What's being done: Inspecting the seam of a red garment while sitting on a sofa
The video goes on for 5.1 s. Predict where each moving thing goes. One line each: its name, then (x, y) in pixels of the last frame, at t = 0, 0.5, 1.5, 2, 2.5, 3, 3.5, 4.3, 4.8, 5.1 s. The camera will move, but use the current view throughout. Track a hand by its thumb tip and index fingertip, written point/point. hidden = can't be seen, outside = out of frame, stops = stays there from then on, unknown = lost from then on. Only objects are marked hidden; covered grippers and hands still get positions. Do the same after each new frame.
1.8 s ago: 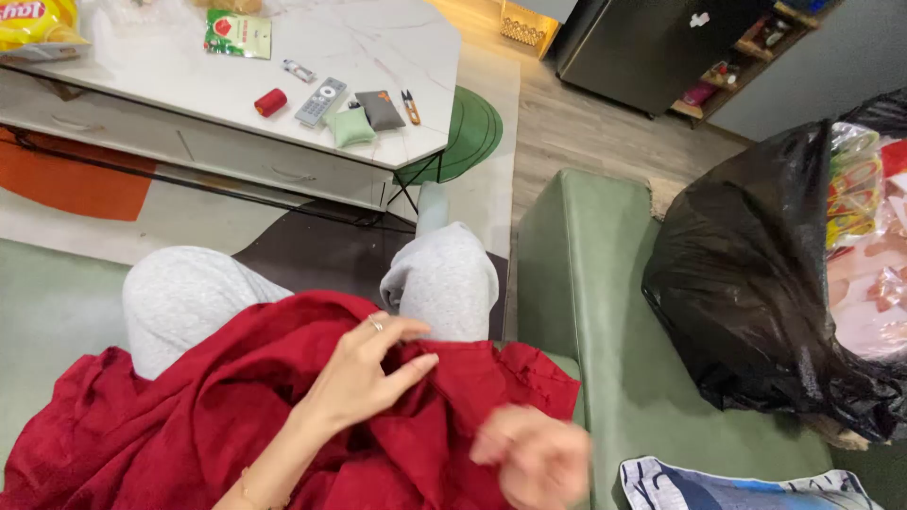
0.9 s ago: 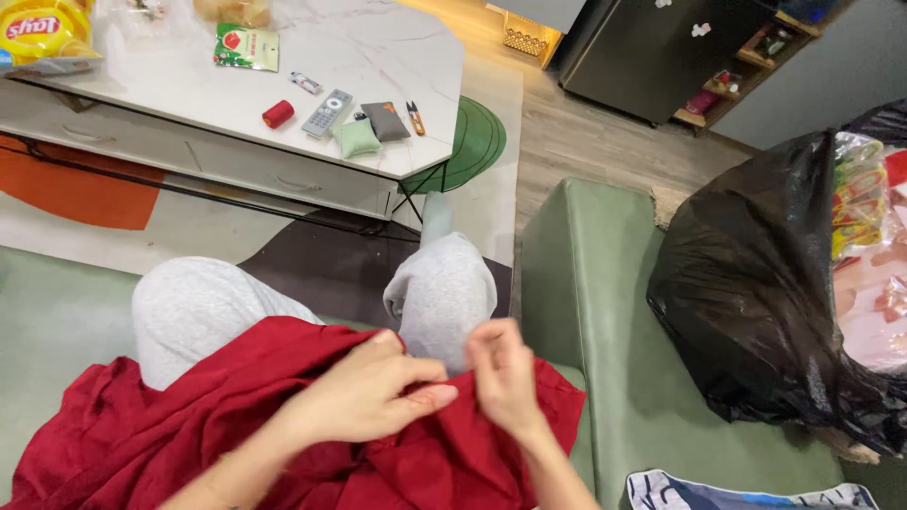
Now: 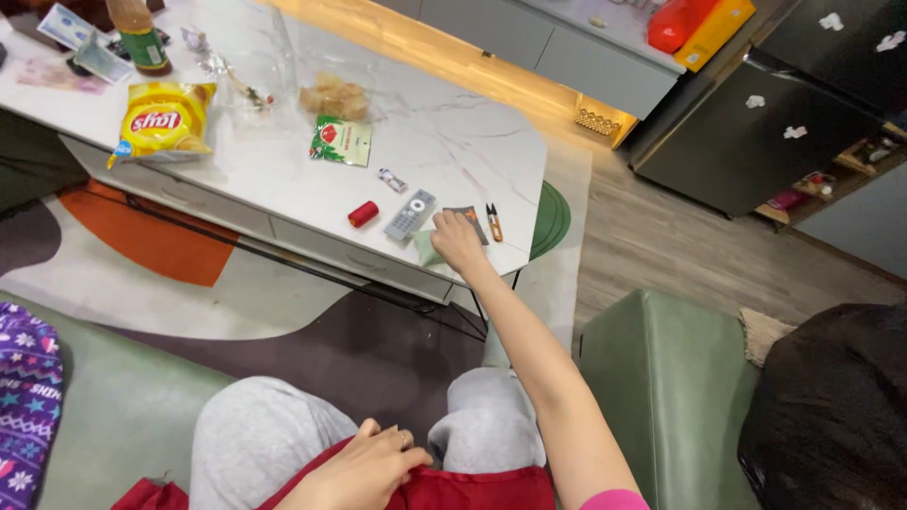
red garment: (397, 490) (332, 474) (293, 473) (323, 472) (66, 374) (230, 470) (309, 466) (303, 434) (312, 429) (312, 428)
left hand: (400, 472)/(424, 466) (351, 386)/(364, 397) (340, 429)/(333, 409) (270, 441)/(290, 439) (465, 492)/(466, 486) outside/(382, 501) outside (393, 337)/(397, 306) (406, 344)/(403, 326) (405, 334)/(403, 329)
right hand: (437, 242)/(442, 238) (467, 280)/(450, 285) (456, 445)/(476, 434) (522, 475)/(513, 478) (306, 454)/(242, 373) (477, 397)/(456, 394) (616, 447)/(620, 427) (516, 361)/(498, 339) (447, 367)/(454, 350) (447, 361)/(450, 349)

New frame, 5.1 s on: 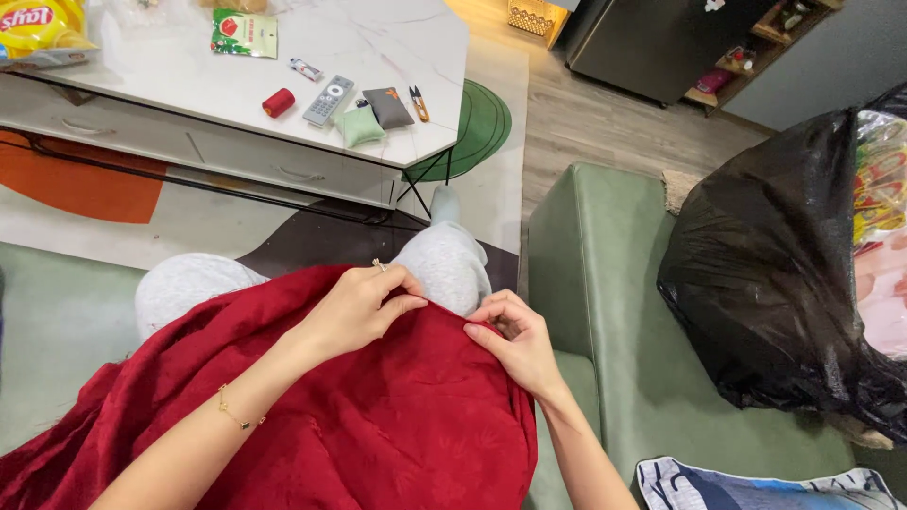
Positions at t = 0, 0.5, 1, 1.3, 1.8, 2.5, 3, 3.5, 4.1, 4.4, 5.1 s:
left hand: (421, 300)/(419, 296) (412, 297)/(423, 305) (433, 303)/(427, 298) (439, 306)/(436, 304) (435, 303)/(437, 306) (441, 309)/(447, 316) (439, 308)/(444, 317) (441, 310)/(447, 317) (428, 305)/(438, 303) (435, 316)/(437, 314) (429, 313)/(442, 314)
right hand: (465, 328)/(469, 316) (470, 323)/(469, 320) (461, 318)/(464, 317) (464, 324)/(469, 318) (467, 326)/(471, 314) (479, 296)/(473, 318) (470, 314)/(471, 319) (465, 333)/(468, 325) (472, 314)/(470, 314) stops

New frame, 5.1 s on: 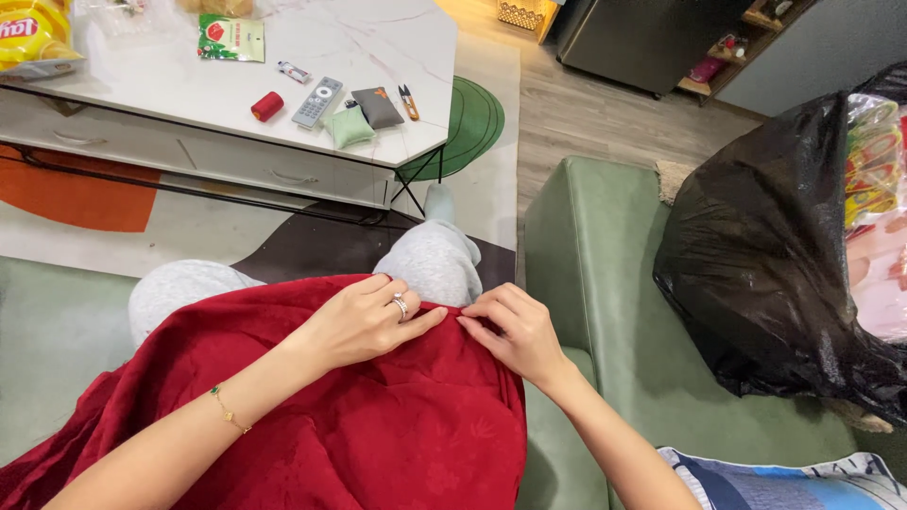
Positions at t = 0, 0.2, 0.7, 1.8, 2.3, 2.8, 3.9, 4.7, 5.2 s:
red garment: (315, 401) (314, 400) (312, 401) (282, 424) (299, 412) (282, 401) stops
left hand: (418, 313)/(431, 313) (419, 313)/(432, 314) (410, 313)/(430, 313) (433, 424)/(458, 434) (414, 374)/(439, 379) (371, 319)/(398, 325) (363, 305)/(403, 312) (385, 311)/(376, 306) (401, 316)/(389, 324)
right hand: (462, 314)/(464, 313) (462, 312)/(463, 312) (454, 323)/(455, 320) (424, 223)/(426, 221) (652, 281)/(657, 277) unknown

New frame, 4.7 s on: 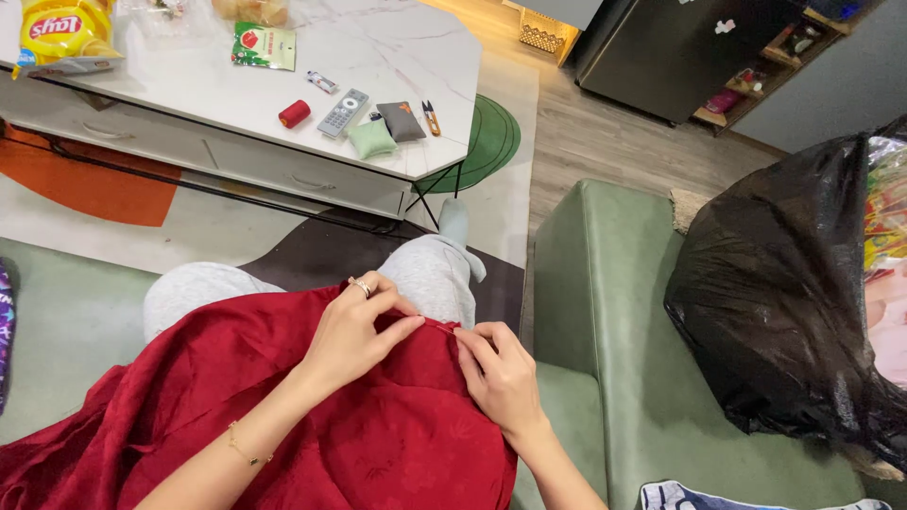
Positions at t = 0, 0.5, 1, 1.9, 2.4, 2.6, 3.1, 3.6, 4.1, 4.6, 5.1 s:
left hand: (417, 320)/(408, 314) (432, 325)/(418, 333) (432, 327)/(420, 336) (439, 331)/(432, 339) (411, 318)/(396, 326) (411, 316)/(392, 323) (402, 319)/(406, 321) (390, 318)/(409, 319) (412, 319)/(423, 309) (410, 311)/(412, 304) (412, 306)/(415, 309)
right hand: (462, 341)/(459, 329) (468, 346)/(454, 331) (460, 340)/(449, 331) (467, 348)/(449, 333) (445, 338)/(440, 333) (444, 337)/(440, 333) (443, 333)/(443, 332) (462, 363)/(479, 365) (483, 348)/(501, 352) (484, 336)/(502, 343) (486, 329)/(504, 339)

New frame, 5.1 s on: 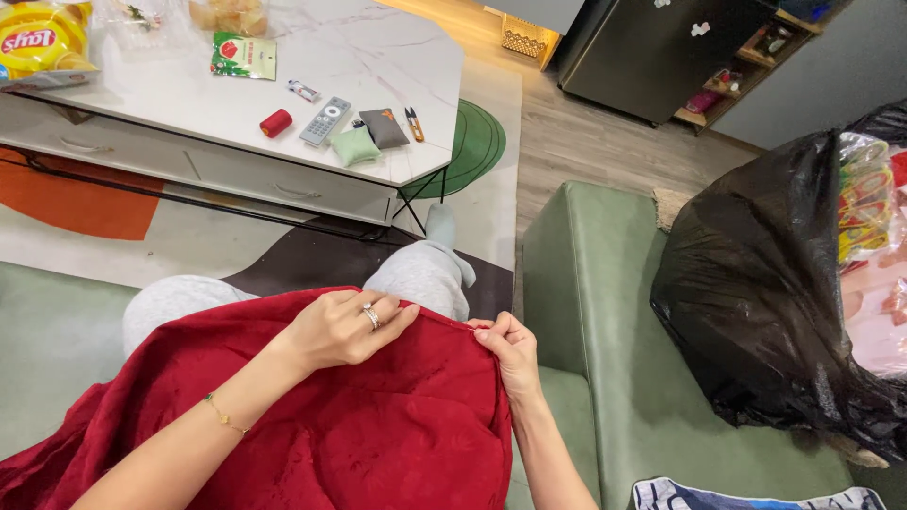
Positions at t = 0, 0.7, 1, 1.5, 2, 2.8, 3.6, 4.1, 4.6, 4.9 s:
left hand: (400, 311)/(404, 314) (421, 310)/(416, 300) (443, 348)/(431, 350) (430, 349)/(410, 364) (403, 333)/(403, 314) (402, 316)/(403, 313) (423, 318)/(411, 321) (423, 353)/(413, 364) (431, 368)/(428, 369) (429, 365)/(417, 372)
right hand: (476, 332)/(494, 341) (466, 339)/(481, 348) (465, 342)/(476, 363) (473, 356)/(498, 365) (471, 333)/(487, 341) (479, 327)/(494, 336) (474, 332)/(483, 342) (478, 357)/(501, 366) (461, 360)/(478, 375) (468, 362)/(492, 370)

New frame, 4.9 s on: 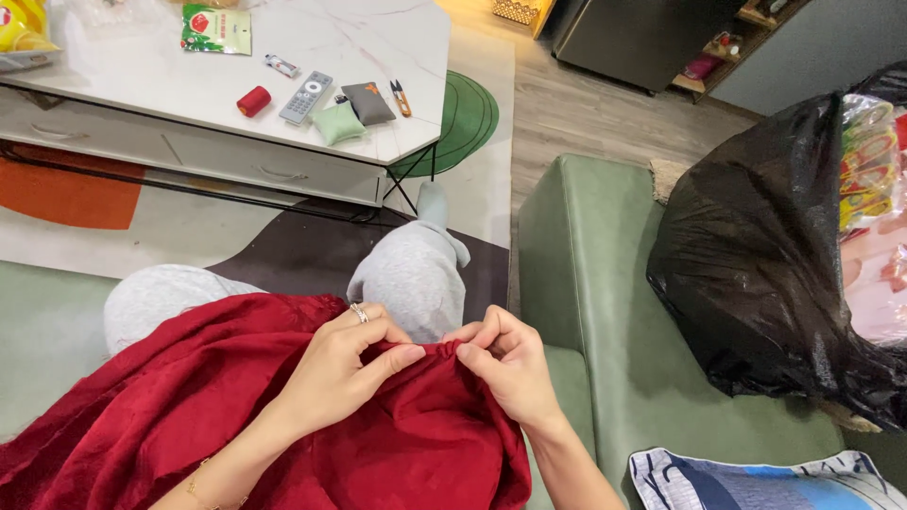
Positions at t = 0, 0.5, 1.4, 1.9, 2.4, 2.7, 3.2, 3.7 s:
left hand: (418, 353)/(406, 360) (418, 351)/(417, 356) (387, 308)/(387, 303) (392, 289)/(391, 296) (422, 292)/(407, 283) (420, 322)/(405, 325) (418, 349)/(410, 355) (430, 363)/(428, 359)
right hand: (459, 348)/(484, 355) (458, 347)/(484, 353) (476, 312)/(494, 323) (477, 306)/(494, 318) (457, 322)/(475, 325) (459, 323)/(472, 331) (464, 350)/(489, 356) (452, 349)/(473, 362)

